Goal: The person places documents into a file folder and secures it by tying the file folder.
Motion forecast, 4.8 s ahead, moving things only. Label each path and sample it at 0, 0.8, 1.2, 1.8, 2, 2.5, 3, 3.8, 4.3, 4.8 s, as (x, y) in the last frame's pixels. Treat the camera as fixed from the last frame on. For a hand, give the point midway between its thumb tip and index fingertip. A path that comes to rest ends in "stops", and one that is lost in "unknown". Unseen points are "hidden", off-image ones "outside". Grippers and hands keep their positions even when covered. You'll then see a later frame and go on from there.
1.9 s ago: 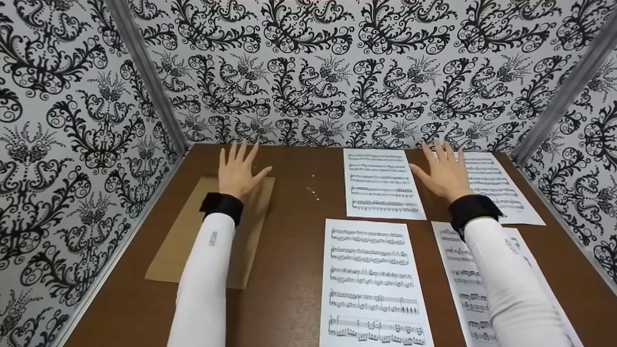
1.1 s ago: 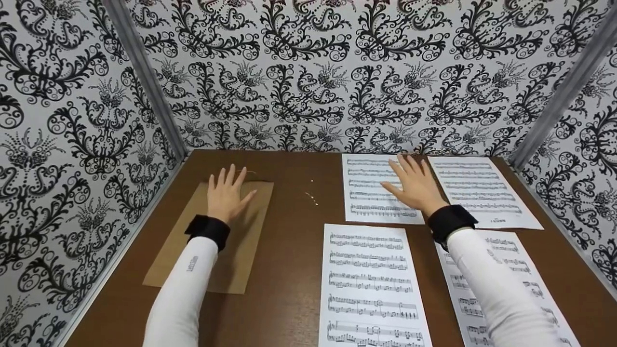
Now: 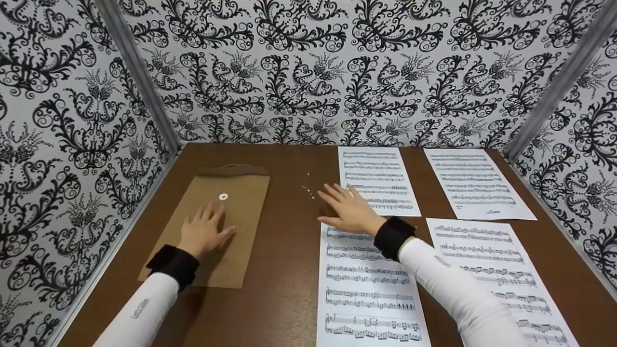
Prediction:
brown kraft file envelope: (209, 226) (209, 226) (211, 227) (221, 231) (225, 232) (237, 235) (239, 235) (240, 233) (239, 230) (238, 227)
left hand: (230, 219) (216, 246) (221, 252) (227, 257) (229, 258) (236, 262) (235, 262) (234, 256) (234, 247) (234, 238)
right hand: (320, 208) (269, 236) (264, 240) unknown

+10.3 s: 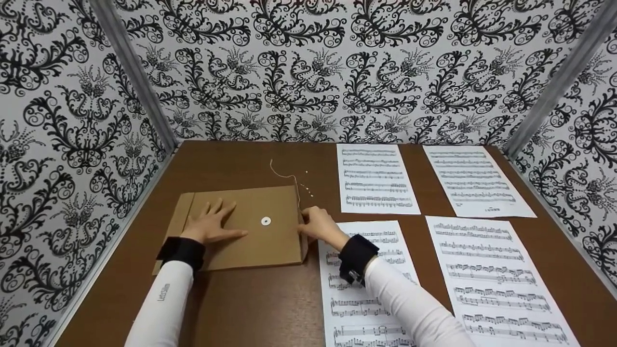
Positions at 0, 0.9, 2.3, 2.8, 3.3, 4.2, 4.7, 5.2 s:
right hand: (300, 229) (303, 227) (303, 219) (304, 219) (304, 218) (300, 212) stops

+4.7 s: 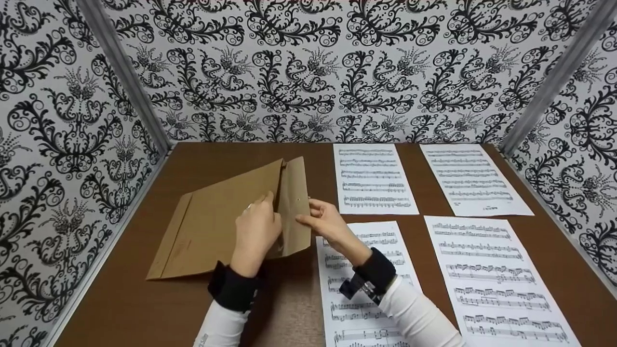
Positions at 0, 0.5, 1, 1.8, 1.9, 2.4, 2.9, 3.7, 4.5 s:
left hand: (274, 205) (267, 202) (264, 200) (268, 206) (269, 207) (276, 221) (279, 225) (286, 229) (326, 243)
right hand: (298, 213) (299, 215) (299, 217) (300, 221) (302, 221) (304, 227) (304, 224) (313, 223) (354, 229)

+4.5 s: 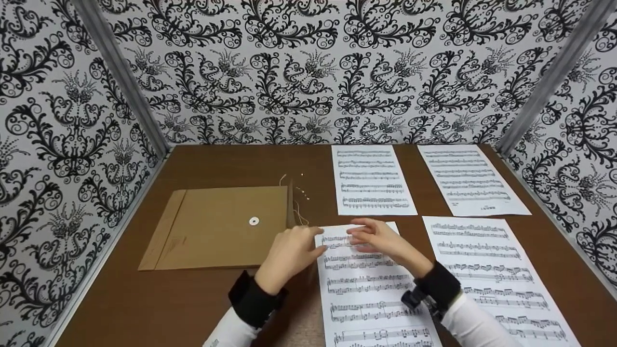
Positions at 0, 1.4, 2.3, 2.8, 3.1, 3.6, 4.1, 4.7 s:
sheet music page: (369, 286) (369, 286) (372, 284) (373, 282) (374, 279) (376, 267) (376, 259) (370, 246)
left hand: (325, 244) (337, 297) (336, 296) (337, 296) (337, 295) (333, 289) (336, 283) (330, 255)
right hand: (353, 230) (409, 245) (398, 251) (397, 254) (397, 251) (404, 242) (407, 234) (406, 227)

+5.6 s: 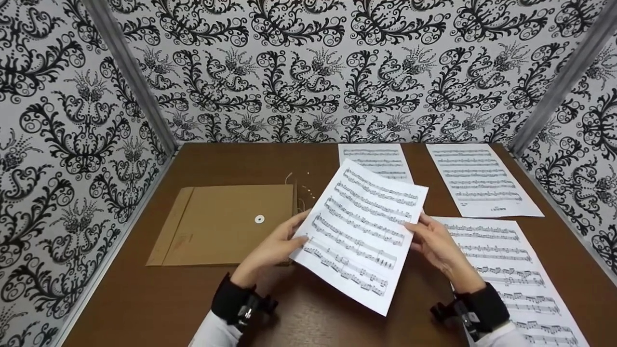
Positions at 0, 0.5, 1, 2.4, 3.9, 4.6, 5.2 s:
sheet music page: (361, 232) (352, 233) (345, 233) (340, 241) (353, 226) (356, 212) (350, 212)
left hand: (312, 227) (303, 221) (293, 217) (293, 222) (293, 214) (306, 218) (308, 216)
right hand: (406, 219) (409, 213) (405, 210) (397, 217) (410, 212) (415, 206) (410, 208)

